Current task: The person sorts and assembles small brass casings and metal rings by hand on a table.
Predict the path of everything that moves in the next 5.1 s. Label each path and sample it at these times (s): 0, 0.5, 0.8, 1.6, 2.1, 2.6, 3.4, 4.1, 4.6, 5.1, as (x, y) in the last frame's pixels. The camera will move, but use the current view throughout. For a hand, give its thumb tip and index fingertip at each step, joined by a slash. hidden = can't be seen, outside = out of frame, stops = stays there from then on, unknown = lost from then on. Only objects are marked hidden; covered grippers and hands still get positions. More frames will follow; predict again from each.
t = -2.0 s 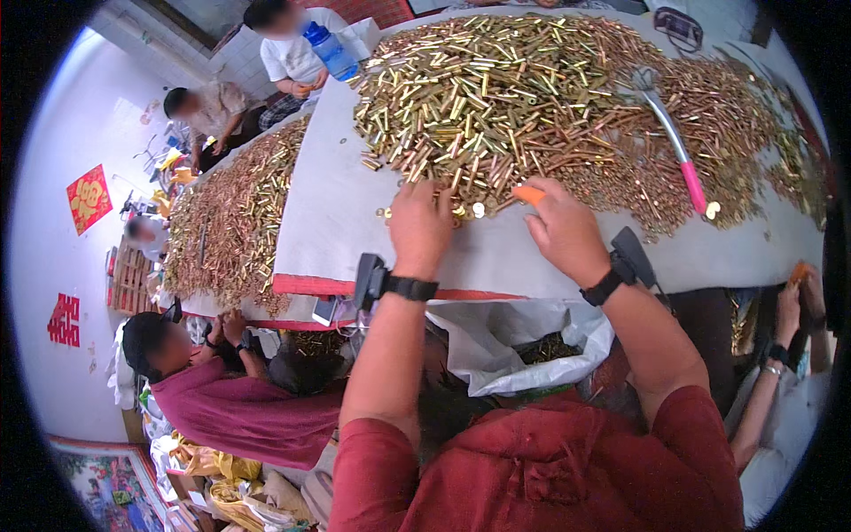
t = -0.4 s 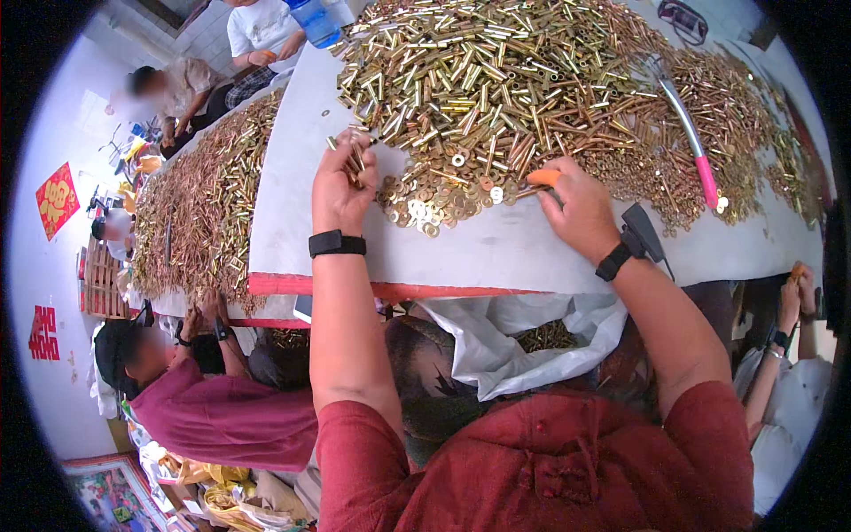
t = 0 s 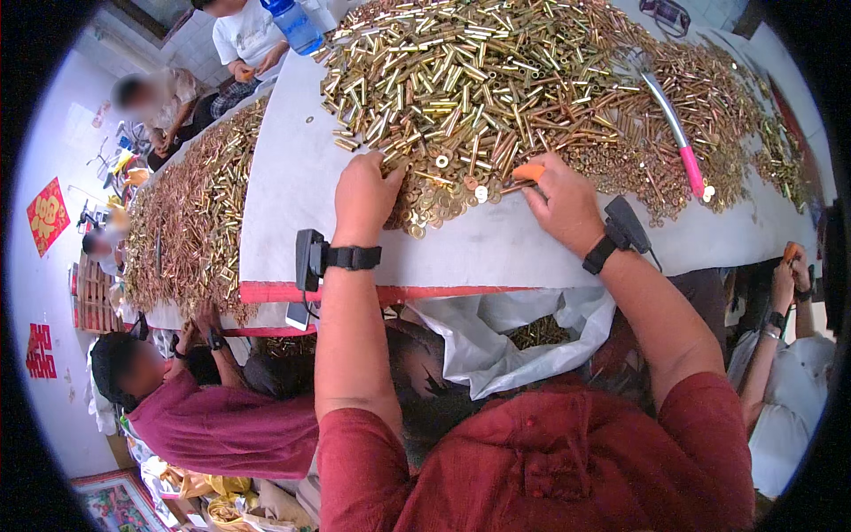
bunch of brass sleeves: (375, 172) (427, 188) (438, 183) (482, 210) (484, 211) (486, 197) (498, 208) (493, 204) (493, 214) (427, 186)
left hand: (399, 171)/(384, 168) (399, 154)/(421, 147) (442, 163)/(440, 145) (490, 189)/(485, 167) (500, 193)/(487, 158) (499, 202)/(487, 162) (504, 205)/(488, 156) (509, 205)/(496, 165) (510, 211)/(517, 191) (452, 182)/(452, 173)
right hand: (531, 192)/(524, 176) (531, 189)/(528, 179) (533, 174)/(534, 151) (483, 237)/(472, 164) (483, 234)/(476, 161) (489, 235)/(479, 188) (487, 238)/(477, 184) (492, 231)/(479, 186) (490, 242)/(474, 191) (531, 172)/(531, 145)

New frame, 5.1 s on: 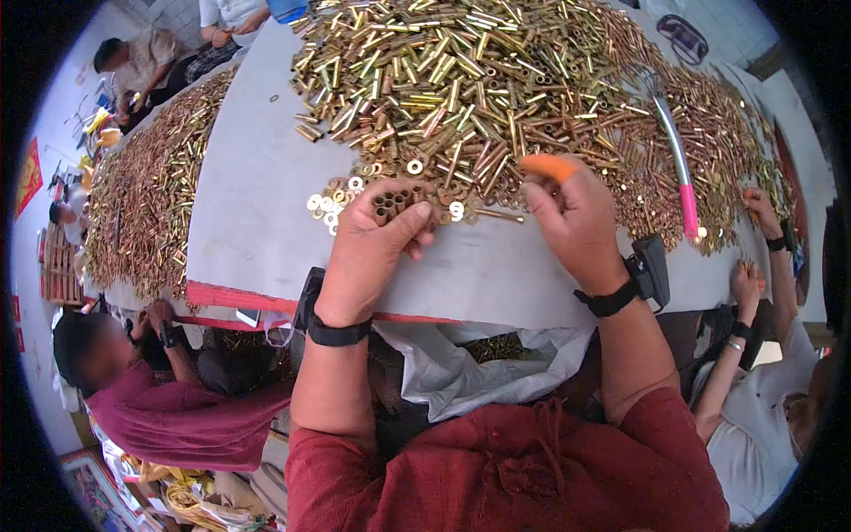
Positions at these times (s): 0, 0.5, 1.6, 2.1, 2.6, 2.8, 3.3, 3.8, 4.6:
bunch of brass sleeves: (396, 206) (413, 219) (430, 220) (428, 233) (443, 238) (442, 236) (447, 245) (448, 234) (462, 243)
brass bolt: (500, 215) (495, 210) (464, 237) (459, 226) (471, 230) (471, 229) (480, 242) (478, 232) hidden
left hand: (427, 205)/(427, 192) (441, 223)/(439, 207) (456, 225)/(453, 208) (454, 236)/(449, 231) (467, 246)/(455, 240) (469, 242)/(460, 240) (470, 252)/(466, 244) (471, 245)/(466, 238) (479, 249)/(471, 235)
right hand: (520, 203)/(525, 171) (515, 225)/(509, 205) (473, 253)/(471, 204) (481, 237)/(489, 224) (498, 221)/(497, 209) (491, 231)/(490, 217) (502, 241)/(496, 220) (528, 230)/(537, 212) (503, 255)/(498, 236)

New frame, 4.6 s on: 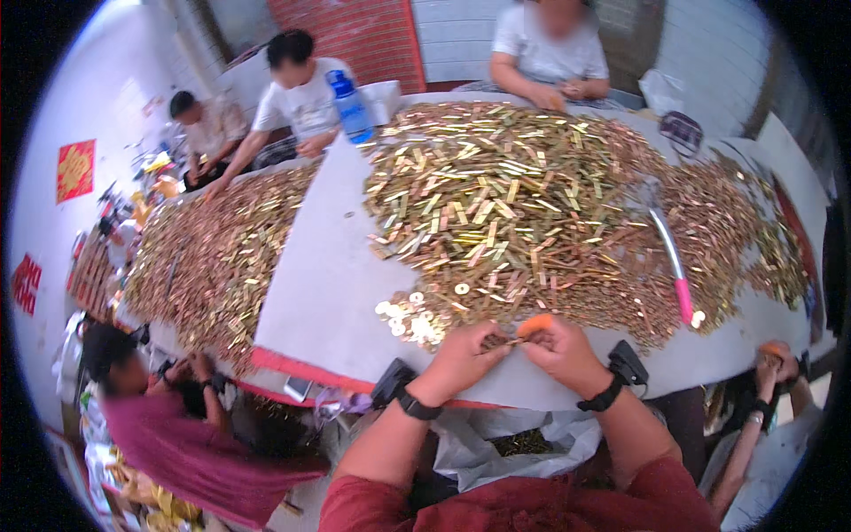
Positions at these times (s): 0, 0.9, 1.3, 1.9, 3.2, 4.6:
brass bolt: (516, 340) (512, 348) (512, 349) (511, 350) (516, 350) (504, 326)

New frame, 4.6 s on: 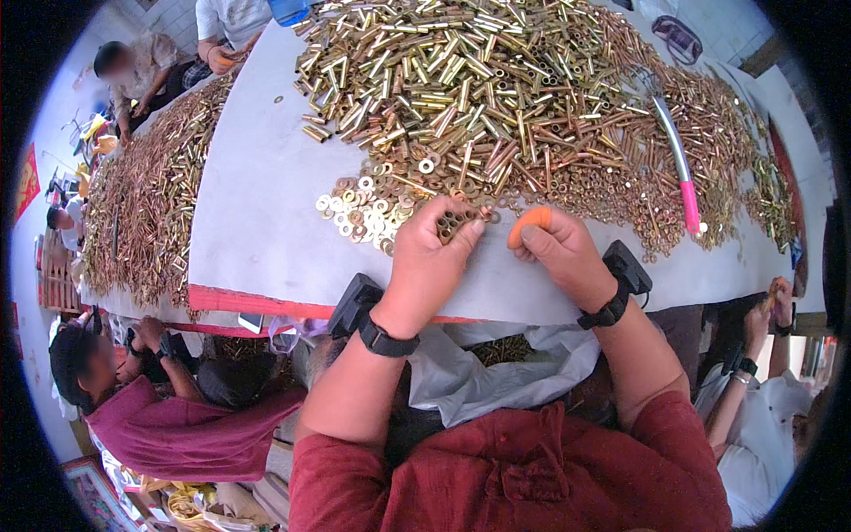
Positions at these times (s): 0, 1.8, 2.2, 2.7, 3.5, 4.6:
bunch of brass sleeves: (453, 225) (461, 246) (460, 262) (460, 219) (437, 220) (466, 229)
brass bolt: hidden (513, 236) (496, 257) (494, 220) (470, 211) (495, 219)
left hand: (479, 229)/(472, 222) (483, 246)/(489, 227) (471, 262)/(486, 247) (487, 219)/(490, 199) (466, 215)/(463, 212) (492, 231)/(487, 226)
right hand: (521, 230)/(508, 231) (538, 246)/(537, 229) (525, 262)/(519, 253) (510, 242)/(507, 187) (500, 240)/(506, 226) (506, 222)/(507, 211)

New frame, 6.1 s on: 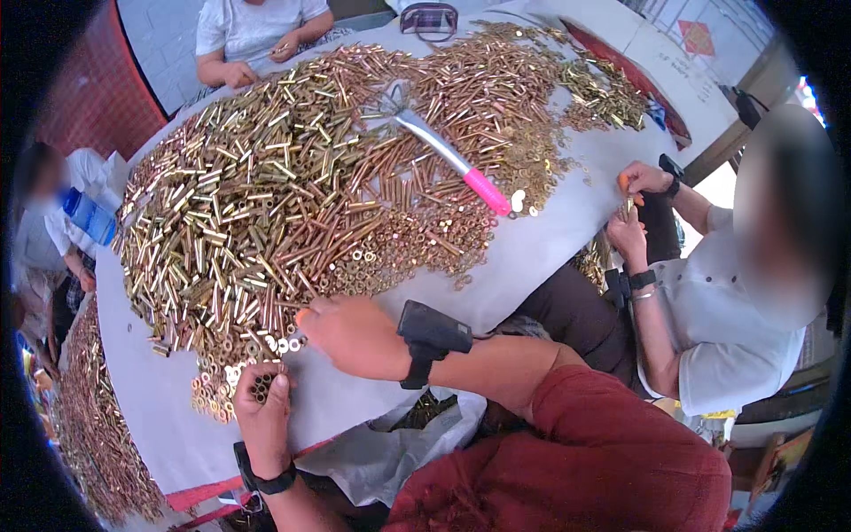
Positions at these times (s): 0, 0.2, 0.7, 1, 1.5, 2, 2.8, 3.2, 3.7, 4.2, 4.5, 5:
bunch of brass sleeves: (263, 387) (268, 385) (284, 374) (291, 376) (291, 369) (278, 372) (262, 378) (311, 415) (250, 382) (264, 383) stops
brass bolt: (283, 371) (284, 367) (299, 360) (303, 366) (304, 356) (294, 350) (278, 357) (344, 431) hidden hidden hidden hidden
brass bolt: hidden hidden hidden hidden hidden hidden hidden hidden (275, 321) (275, 357) (280, 353) (287, 344)
left hand: (282, 372)/(280, 371) (287, 374)/(284, 372) (301, 372)/(295, 365) (308, 373)/(300, 367) (306, 366)/(300, 360) (297, 364)/(290, 361) (275, 362)/(274, 358) (329, 414)/(330, 406) (264, 375)/(256, 370) (289, 371)/(283, 366) stops
right hand: (319, 335)/(320, 327) (294, 367)/(291, 354) (302, 364)/(298, 349) (308, 364)/(306, 350) (309, 354)/(302, 339) (298, 345)/(291, 328) (289, 338)/(293, 353) (287, 358)/(280, 344) (277, 336)/(256, 305) (281, 344)/(268, 328) (288, 343)/(281, 326) (293, 340)/(287, 323)

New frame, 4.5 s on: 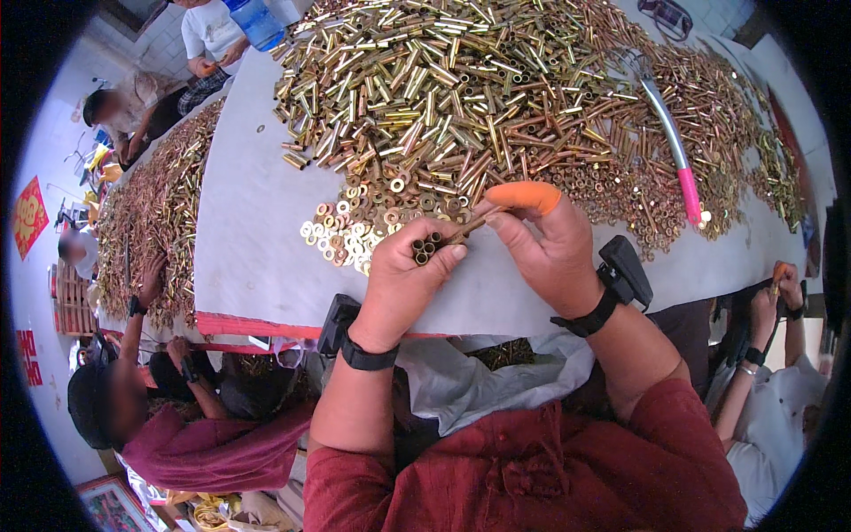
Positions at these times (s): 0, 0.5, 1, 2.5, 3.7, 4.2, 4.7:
bunch of brass sleeves: (427, 249) (421, 246) (401, 234) (444, 234) (459, 242) (466, 242) (455, 250)
brass bolt: (476, 222) (485, 218) (447, 232) (475, 223) (484, 241) (492, 238) (479, 247)
left hand: (461, 251)/(458, 241) (455, 249)/(452, 236) (434, 222)/(432, 200) (472, 238)/(461, 234) (480, 255)/(470, 240) (482, 257)/(470, 243) (479, 263)/(471, 251)
right hand: (493, 217)/(494, 196) (496, 217)/(499, 197) (467, 251)/(462, 215) (491, 222)/(486, 202) (495, 246)/(494, 232) (486, 240)/(492, 229) (487, 250)/(490, 238)

